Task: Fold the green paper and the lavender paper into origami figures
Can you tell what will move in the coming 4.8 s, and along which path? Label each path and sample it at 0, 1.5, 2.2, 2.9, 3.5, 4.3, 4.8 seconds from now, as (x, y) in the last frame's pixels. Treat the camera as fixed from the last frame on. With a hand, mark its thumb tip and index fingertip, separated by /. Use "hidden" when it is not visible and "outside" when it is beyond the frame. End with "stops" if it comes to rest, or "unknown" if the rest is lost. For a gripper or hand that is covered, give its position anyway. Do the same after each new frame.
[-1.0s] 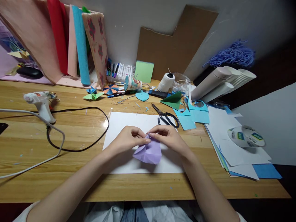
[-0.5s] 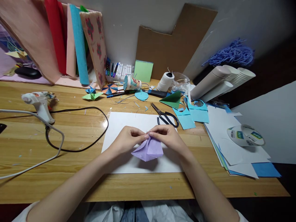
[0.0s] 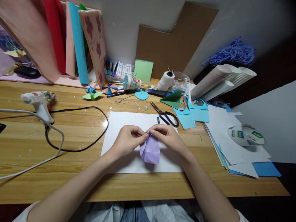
lavender origami paper: (150, 149) (161, 138) (149, 136) (147, 130) (142, 124) (144, 122) (140, 122)
left hand: (149, 136)/(148, 140) (152, 137)/(154, 139) (146, 132)/(154, 130) (146, 131)/(151, 129) (144, 133)/(151, 131) (143, 130)/(145, 131) (144, 122)/(146, 120)
right hand: (149, 133)/(147, 135) (159, 124)/(158, 127) (155, 130)/(154, 130) (152, 130)/(153, 132) (154, 131)/(150, 131) (155, 130)/(153, 130) (150, 136)/(142, 133)

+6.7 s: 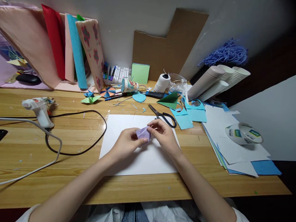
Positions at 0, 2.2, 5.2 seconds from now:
left hand: (149, 140)/(147, 138) (137, 122)/(141, 129) (137, 131)/(139, 132)
right hand: (148, 128)/(148, 126) (218, 104)/(218, 100) unknown

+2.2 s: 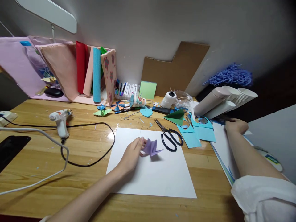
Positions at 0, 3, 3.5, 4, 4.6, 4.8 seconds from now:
left hand: (145, 139)/(149, 145) (145, 147)/(147, 148) stops

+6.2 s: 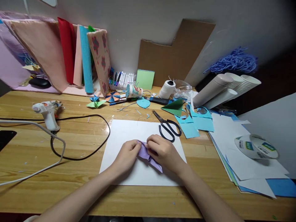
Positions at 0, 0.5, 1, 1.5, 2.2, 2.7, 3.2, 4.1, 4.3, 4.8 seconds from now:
lavender origami paper: (147, 155) (147, 156) (146, 158) (147, 158) (145, 150) (146, 154) (149, 161) stops
left hand: (142, 142)/(140, 152) (142, 140)/(140, 150) (142, 140)/(136, 150) (145, 142)/(141, 154) (140, 137)/(134, 150) (143, 140)/(146, 150) (148, 151)/(148, 154) (148, 145)/(149, 152) (149, 146)/(148, 152) (150, 147)/(145, 153)
right hand: (149, 145)/(149, 151) (148, 147)/(148, 152) (147, 148)/(147, 152) (147, 148)/(146, 152) (147, 148)/(142, 141) (148, 142)/(143, 140) (146, 147)/(142, 139) (146, 141)/(149, 144) stops

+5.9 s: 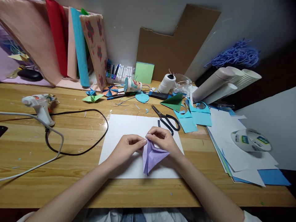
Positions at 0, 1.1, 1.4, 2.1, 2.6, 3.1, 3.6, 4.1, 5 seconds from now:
left hand: (149, 141)/(148, 147) (148, 142)/(148, 147) (150, 146)/(145, 158) (153, 144)/(147, 159) (153, 145)/(148, 160) (151, 145)/(143, 158) (151, 145)/(144, 158) (152, 145)/(145, 158) (150, 144)/(142, 157)

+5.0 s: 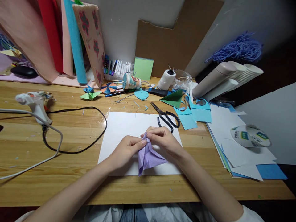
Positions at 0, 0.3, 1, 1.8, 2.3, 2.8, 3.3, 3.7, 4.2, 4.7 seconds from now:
lavender origami paper: (149, 157) (150, 156) (147, 158) (148, 152) (150, 136) (145, 140) (142, 139) (142, 142) (144, 145) (141, 145)
left hand: (148, 141)/(141, 154) (149, 141)/(140, 153) (150, 142)/(147, 156) (146, 139)/(142, 151) (146, 135)/(150, 130) (142, 135)/(147, 131) (146, 138)/(143, 128) (141, 135)/(141, 136) (143, 136)/(140, 141) (140, 138)/(140, 137)
right hand: (146, 135)/(143, 139) (146, 135)/(144, 138) (143, 137)/(145, 141) (144, 135)/(146, 137) (155, 124)/(156, 128) (146, 132)/(143, 130) (147, 131)/(146, 129) (143, 138)/(141, 135) (142, 140)/(147, 139) (143, 140)/(144, 141)

